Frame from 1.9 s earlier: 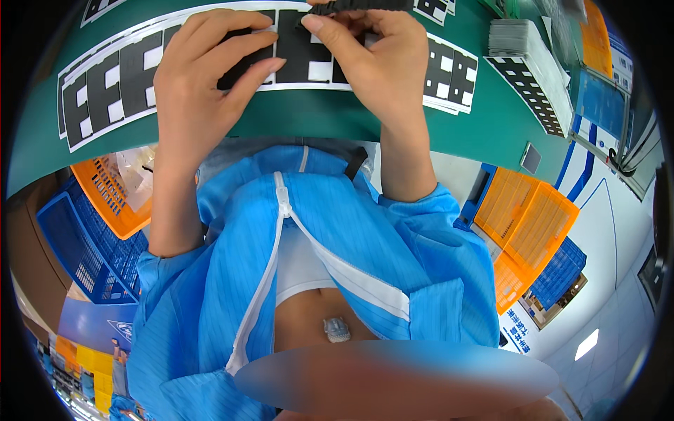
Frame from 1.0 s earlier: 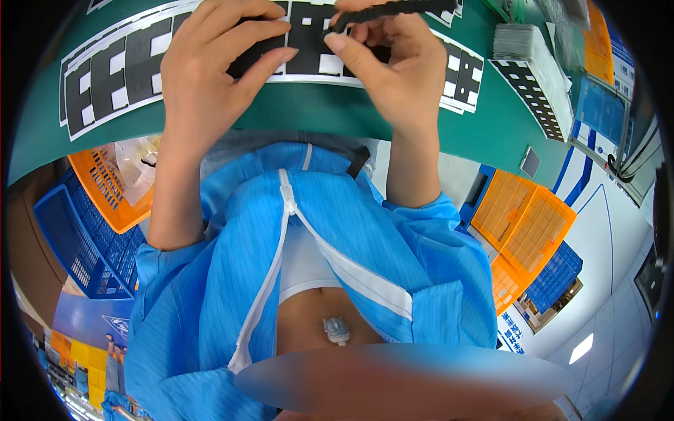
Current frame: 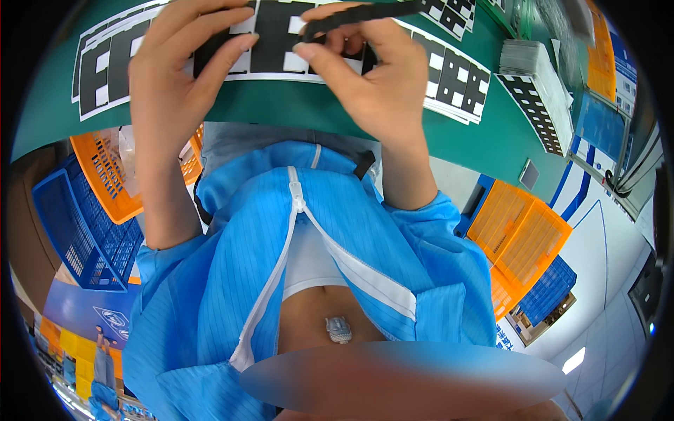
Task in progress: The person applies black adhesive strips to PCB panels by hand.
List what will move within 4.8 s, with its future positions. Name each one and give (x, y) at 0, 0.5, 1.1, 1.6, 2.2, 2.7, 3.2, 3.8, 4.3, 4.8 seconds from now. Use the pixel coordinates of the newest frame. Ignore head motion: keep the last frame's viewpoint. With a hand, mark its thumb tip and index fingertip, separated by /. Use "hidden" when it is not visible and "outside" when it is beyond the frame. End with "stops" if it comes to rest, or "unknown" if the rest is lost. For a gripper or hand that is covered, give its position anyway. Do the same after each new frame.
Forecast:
long black stick of stacked adhesive pieces: (361, 14) (345, 28) (290, 3) outside outside outside (277, 23) (281, 1) (308, 2) outside
long white panel with black cut-out pads: (290, 38) (273, 38) (272, 37) (264, 35) (242, 36) (238, 36) (233, 34) (223, 30) (224, 28) (233, 22)
left hand: (236, 36)/(246, 11) (238, 43)/(247, 18) (247, 49)/(244, 27) (219, 48)/(215, 21) (207, 45)/(198, 21) (208, 45)/(198, 24) (205, 43)/(198, 24) (167, 48)/(158, 32) stops
right hand: (303, 53)/(313, 32) (279, 55)/(282, 32) (284, 16)/(297, 3) outside (237, 11)/outside (250, 14)/outside (232, 50)/(236, 27) (242, 46)/(231, 30) (240, 39)/(235, 19) outside

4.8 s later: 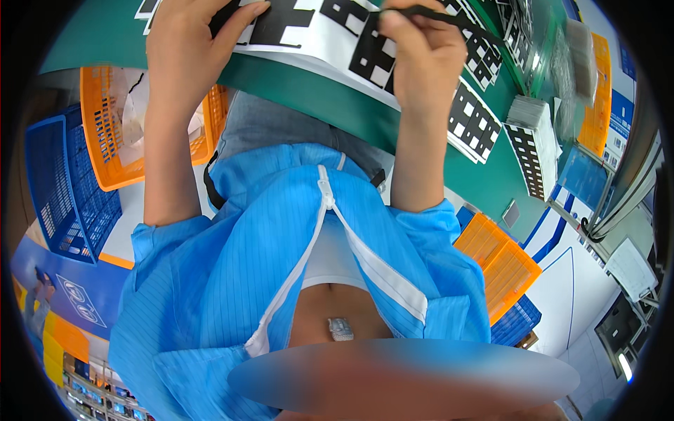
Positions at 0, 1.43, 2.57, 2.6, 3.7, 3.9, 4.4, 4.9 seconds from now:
long black stick of stacked adhesive pieces: (442, 18) (350, 11) (452, 20) (451, 18) hidden hidden hidden (420, 14)
long white panel with black cut-out pads: (326, 19) (313, 33) (338, 38) (338, 38) (364, 50) (367, 51) (367, 52) (345, 37)
left hand: (250, 14)/outside (286, 67)/(287, 33) (303, 49)/(317, 24) (310, 51)/(321, 26) (318, 53)/(333, 35) (322, 53)/(337, 35) (322, 45)/(342, 17) outside
right hand: (383, 19)/(392, 5) (310, 39)/(311, 25) (384, 27)/(397, 12) (379, 21)/(390, 6) (359, 9)/(364, 1) (359, 11)/(365, 2) (361, 11)/(365, 4) (368, 14)/(376, 5)

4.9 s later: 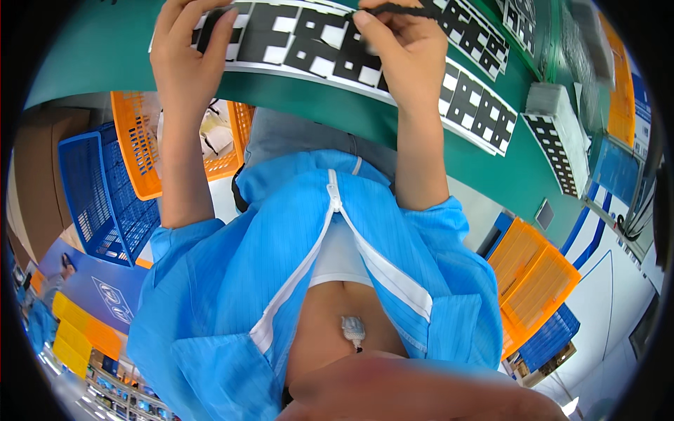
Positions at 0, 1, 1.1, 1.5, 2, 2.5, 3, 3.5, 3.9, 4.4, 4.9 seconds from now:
long black stick of stacked adhesive pieces: (400, 9) (368, 11) (363, 11) outside (348, 49) outside outside outside outside (263, 1) outside
long white panel with black cut-out pads: (335, 44) (321, 43) (319, 44) (322, 41) (300, 38) (298, 36) (297, 35) (292, 34) (291, 37) stops
left hand: (229, 22)/(231, 2) (301, 77)/(281, 24) (302, 78)/(282, 24) (303, 77)/(283, 23) (303, 68)/(257, 26) (287, 67)/(241, 19) (239, 45)/(227, 25) (225, 42)/(227, 23) stops
right hand: (351, 19)/(357, 10) (312, 27)/(314, 15) (312, 27)/(309, 12) (333, 14)/outside (298, 56)/(292, 44) (299, 16)/outside (257, 11)/outside outside (271, 10)/outside (253, 11)/outside (267, 4)/outside

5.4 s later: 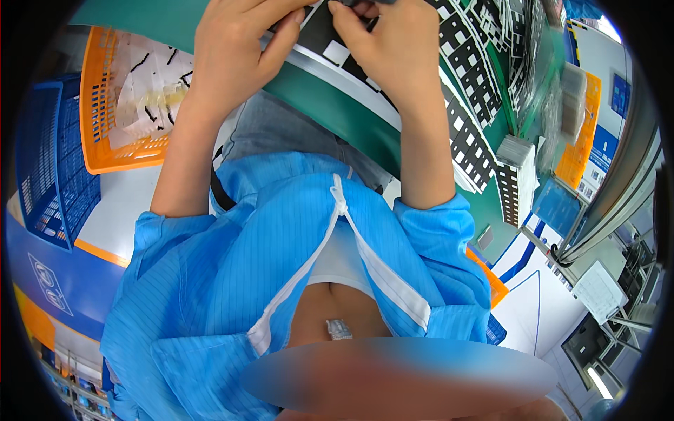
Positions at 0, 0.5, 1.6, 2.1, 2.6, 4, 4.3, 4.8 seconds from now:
long black stick of stacked adhesive pieces: (369, 2) (475, 16) hidden hidden (506, 26) hidden hidden (484, 140)
long white panel with black cut-out pads: (363, 55) (372, 49) (375, 50) (377, 50) (391, 61) outside (377, 18) (418, 89)
left hand: (290, 16)/outside (298, 17)/(313, 1) (311, 22)/(313, 0) (334, 19)/(331, 4) (325, 21)/(326, 9) outside (387, 15)/outside (317, 73)/outside
right hand: (335, 1)/outside (388, 1)/outside outside outside (440, 4)/outside (427, 30)/(423, 26) (435, 19)/(428, 16) (461, 113)/(475, 104)

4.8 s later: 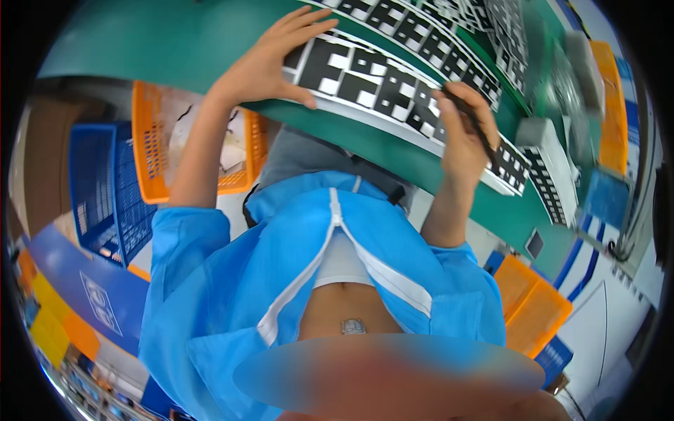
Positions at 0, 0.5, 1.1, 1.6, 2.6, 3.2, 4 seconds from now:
long black stick of stacked adhesive pieces: (470, 118) (427, 70) (404, 94) (430, 76) (398, 42) (348, 41) (476, 98)
long white panel with black cut-out pads: (395, 92) (390, 96) (383, 91) (381, 89) (358, 76) (370, 82) (434, 116)
left hand: (309, 101)/(334, 25) (321, 107)/(335, 35) (322, 110)/(342, 57) (320, 115)/(342, 61) (319, 106)/(329, 29) (323, 98)/(328, 25) (333, 100)/(363, 49)
right hand: (438, 100)/(448, 86) (363, 75)/(368, 53) (361, 95)/(364, 82) (370, 90)/(377, 77) (338, 64)/(345, 48) (337, 52)/(348, 50) (428, 84)/(445, 77)

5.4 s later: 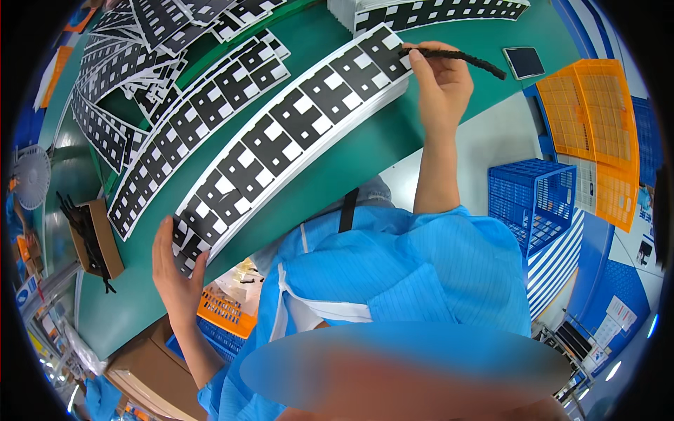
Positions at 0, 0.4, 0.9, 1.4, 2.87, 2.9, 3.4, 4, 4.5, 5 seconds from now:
long black stick of stacked adhesive pieces: (456, 55) (463, 55) (468, 57) (426, 51) (408, 81) (407, 81) (406, 81) (338, 79) (324, 85) (311, 92)
long white panel with black cut-out pads: (282, 128) (272, 132) (191, 115) (170, 149) stops
long white panel with black cut-out pads: hidden hidden (265, 155) (263, 153) (255, 181) (255, 181) (255, 179) (257, 179) (256, 176) (249, 178)
left hand: (200, 255)/(168, 217) (198, 253)/(157, 232) (127, 215)/(112, 183) (249, 213)/(224, 147) (334, 156)/(339, 134) (335, 157)/(340, 134) (333, 155)/(338, 132) (331, 154)/(336, 123) (331, 156)/(335, 123) (319, 171)/(304, 139)
right hand: (408, 53)/(418, 44) (416, 48)/(426, 42) (432, 46)/(436, 42) (408, 52)/(398, 48) (361, 117)/(360, 99) (361, 116)/(359, 99) (364, 108)/(365, 94) (332, 89)/(340, 79) (352, 67)/(357, 55) (303, 111)/(309, 100)

